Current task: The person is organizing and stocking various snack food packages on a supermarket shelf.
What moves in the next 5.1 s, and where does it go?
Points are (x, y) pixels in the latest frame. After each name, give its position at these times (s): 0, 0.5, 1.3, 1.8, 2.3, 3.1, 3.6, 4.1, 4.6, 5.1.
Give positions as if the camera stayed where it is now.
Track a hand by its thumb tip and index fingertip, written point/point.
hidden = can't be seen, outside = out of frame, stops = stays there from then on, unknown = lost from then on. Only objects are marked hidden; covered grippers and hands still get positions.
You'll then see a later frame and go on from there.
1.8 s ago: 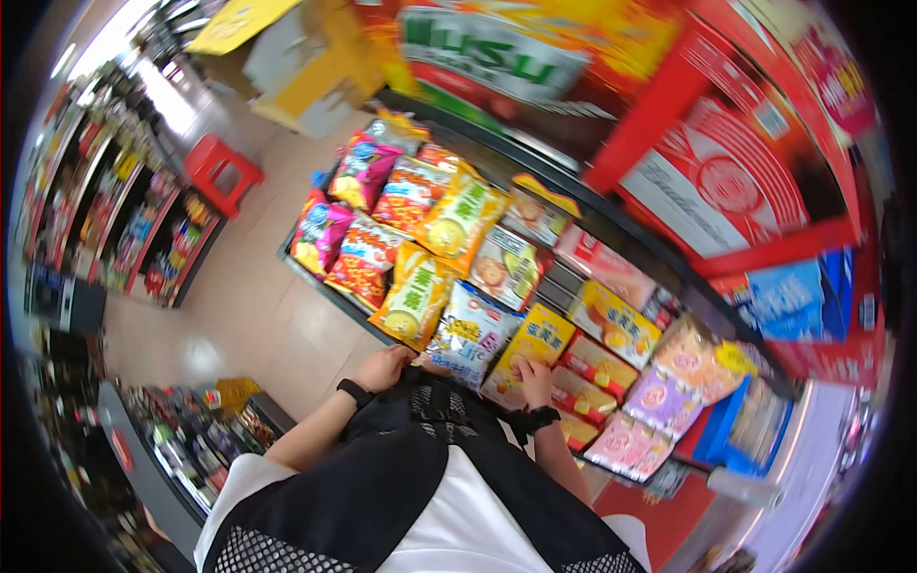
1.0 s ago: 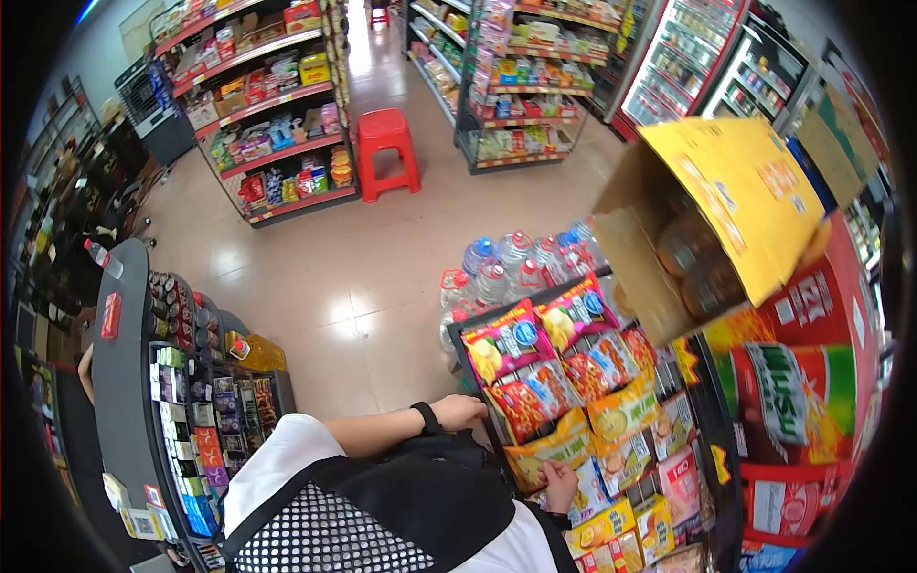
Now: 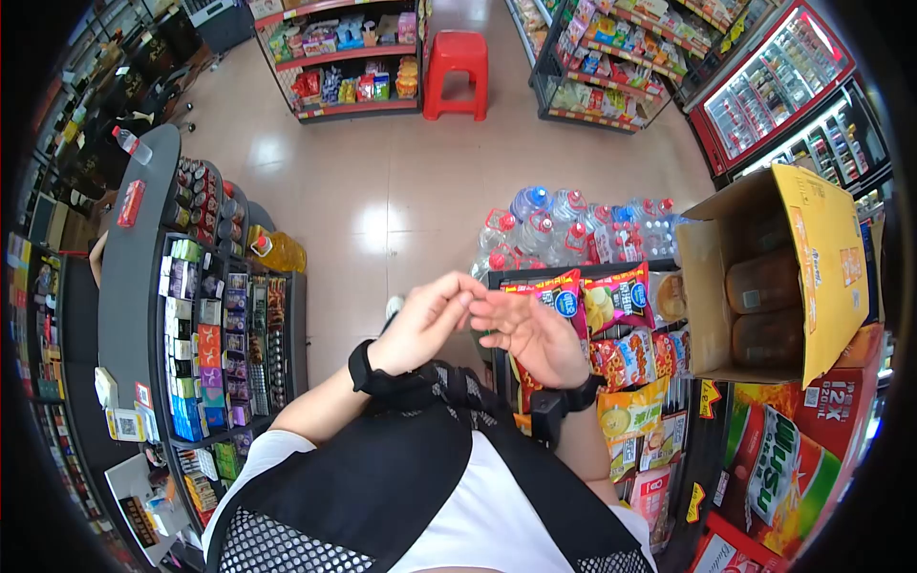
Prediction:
left hand: (469, 294)/(484, 297) (376, 137)/(394, 133) (379, 12)/(379, 9) outside outside outside outside outside/(284, 4) outside outside
right hand: (536, 294)/(483, 294) (488, 113)/(393, 137) outside/(372, 20) outside outside outside outside outside outside outside

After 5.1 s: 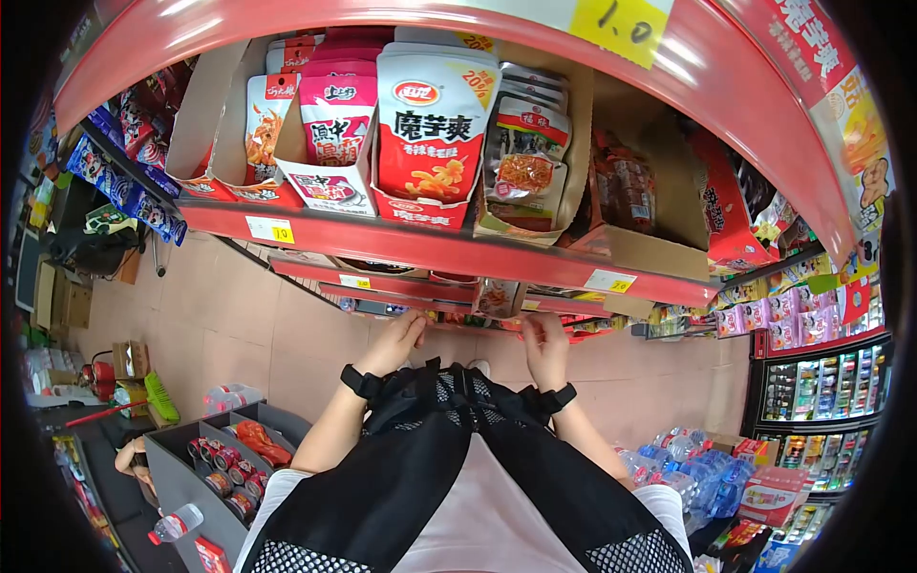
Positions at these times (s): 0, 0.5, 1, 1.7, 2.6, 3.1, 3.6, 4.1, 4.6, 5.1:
narrow box of white and dark red snack packets: (497, 297) (501, 303) (523, 337) (543, 368) (477, 318) (455, 297) (454, 282) (452, 276) stops
left hand: (421, 320)/(426, 326) (435, 273)/(439, 289) (433, 278)/(435, 277) (470, 278)/(466, 272) (419, 327)/(423, 307) (446, 334)/(437, 282) (435, 307)/(437, 296) (455, 315)/(466, 275) (477, 299)/(484, 276) (473, 312)/(480, 277)
right hand: (517, 325)/(524, 315) (507, 322)/(505, 303) (550, 374)/(539, 353) (567, 417)/(559, 389) (498, 357)/(487, 339) (463, 323)/(459, 308) (466, 345)/(476, 312) (509, 356)/(511, 341) (527, 358)/(527, 343) (540, 348)/(538, 336)

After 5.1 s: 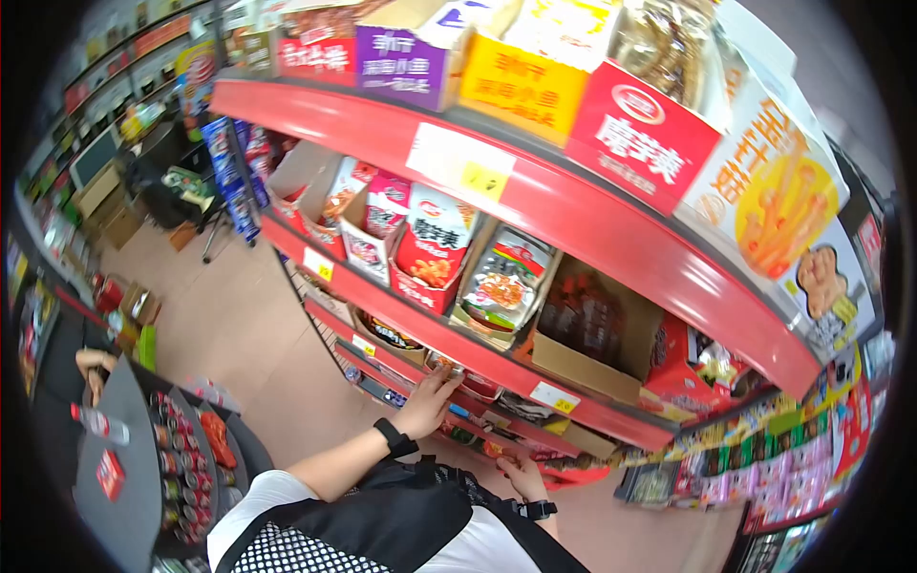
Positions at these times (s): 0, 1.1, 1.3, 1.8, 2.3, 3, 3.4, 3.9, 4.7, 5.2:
red display box of white shredded squid snack packets: (338, 198) (338, 198) (338, 198) (316, 195) (303, 215) (290, 245) (281, 303) (250, 290) (261, 202) (293, 186)
red display box of red-and-white shredded snack packets: (297, 183) (297, 183) (297, 183) (297, 183) (299, 180) (299, 180) (315, 186) (323, 190) (336, 197) (336, 197)
left hand: (446, 402)/(461, 374) (255, 242)/(265, 219) (261, 214)/(272, 186) (274, 205)/(277, 199) (273, 207)/(276, 201) (273, 207)/(274, 202) (285, 214)/(290, 208) (282, 234)/(287, 204) (221, 239)/(234, 219) (260, 227)/(261, 194)
right hand: (497, 459)/(500, 450) (306, 311)/(312, 283) (305, 257)/(311, 220) (296, 238)/(297, 226) (287, 291)/(286, 246) (287, 298)/(274, 293) (268, 368)/(250, 380) (246, 349)/(227, 362) (239, 239)/(239, 197) (267, 223)/(272, 201)

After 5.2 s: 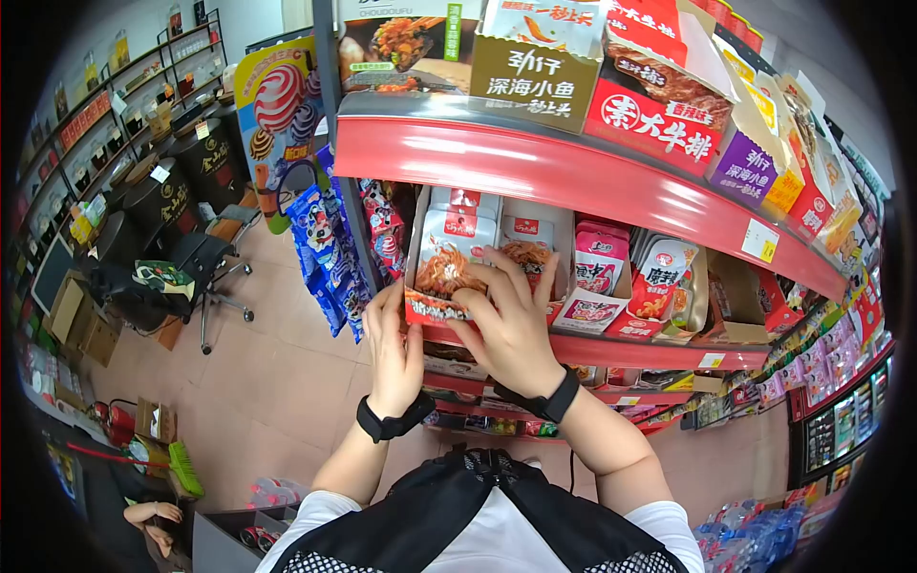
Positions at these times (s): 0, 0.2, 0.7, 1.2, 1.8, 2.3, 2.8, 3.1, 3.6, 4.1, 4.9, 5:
brown cardboard box of clear-wrapped snacks: (735, 301) (735, 301) (735, 301) (735, 301) (735, 301) (735, 301) (735, 301) (735, 305) (759, 323) (774, 424) (755, 379) (746, 364)
green display box of silver snack packets: (689, 298) (689, 298) (689, 298) (689, 298) (689, 298) (689, 298) (689, 298) (689, 298) (692, 298) (729, 303) hidden hidden
left hand: (411, 327)/(401, 284) (425, 336)/(418, 300) (424, 358)/(425, 326) (443, 374)/(452, 353) (474, 387)/(490, 376) (553, 410)/(575, 408) (671, 391)/(693, 375) (680, 379)/(698, 357) (684, 360)/(697, 342) (725, 356)/(736, 337) (664, 378)/(676, 358) (654, 378)/(663, 368)
right hand: (456, 323)/(462, 294) (469, 292)/(465, 280) (491, 324)/(498, 279) (552, 322)/(573, 282) (612, 361)/(630, 341) (703, 397)/(713, 387) (734, 357)/(751, 322) (736, 342)/(744, 320) (762, 364)/(769, 342) (788, 480)/(788, 487) (789, 425)/(787, 431) (774, 410)/(778, 406)

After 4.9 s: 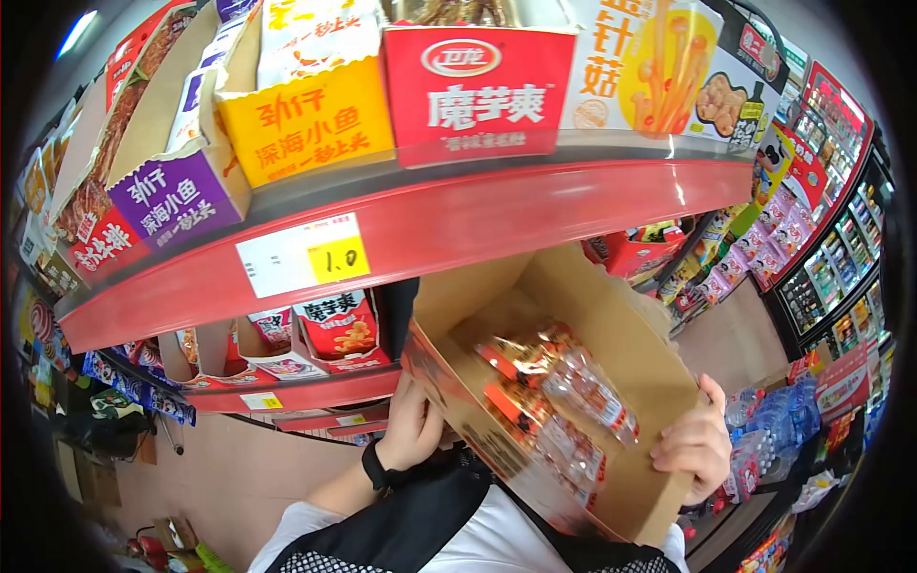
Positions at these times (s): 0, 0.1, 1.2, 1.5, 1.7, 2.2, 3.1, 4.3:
brown cardboard box of clear-wrapped snacks: (556, 401) (521, 387) (442, 301) (442, 310) (443, 290) stops
left hand: (444, 398)/(451, 371) (419, 406)/(429, 391) (391, 419)/(406, 403) (390, 418)/(406, 403) (409, 415)/(425, 402) (475, 411)/(495, 398) (513, 452)/(531, 435) (497, 519)/(514, 508)
right hand: (652, 463)/(657, 463) (606, 449)/(617, 438) (458, 327)/(445, 302) (458, 356)/(447, 321) (445, 380)/(448, 319) (557, 416)/(558, 412) (554, 449)/(558, 445) (521, 529)/(534, 522)

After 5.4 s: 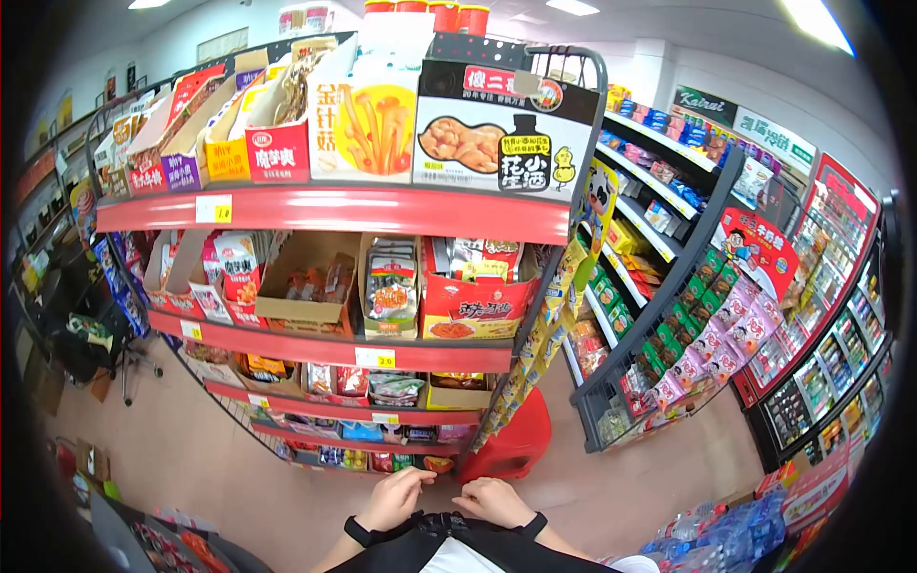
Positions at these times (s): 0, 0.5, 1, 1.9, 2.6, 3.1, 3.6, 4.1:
small box of red snack packets: (352, 382) (352, 382) (352, 382) (352, 382) (338, 391) (357, 401) (370, 443) (387, 460)
left hand: (419, 486)/(432, 476) (431, 482)/(442, 472) (428, 478)/(437, 467) (313, 451)/(320, 439) (293, 426)/(303, 417) (300, 410)/(309, 400) (310, 409)/(320, 396) (345, 406)/(352, 387)
right hand: (454, 501)/(468, 500) (473, 493)/(474, 487) (482, 488)/(482, 478) (367, 441)/(365, 426) (339, 427)/(342, 415) (360, 411)/(370, 405) (392, 481)/(396, 451) (411, 501)/(419, 462)

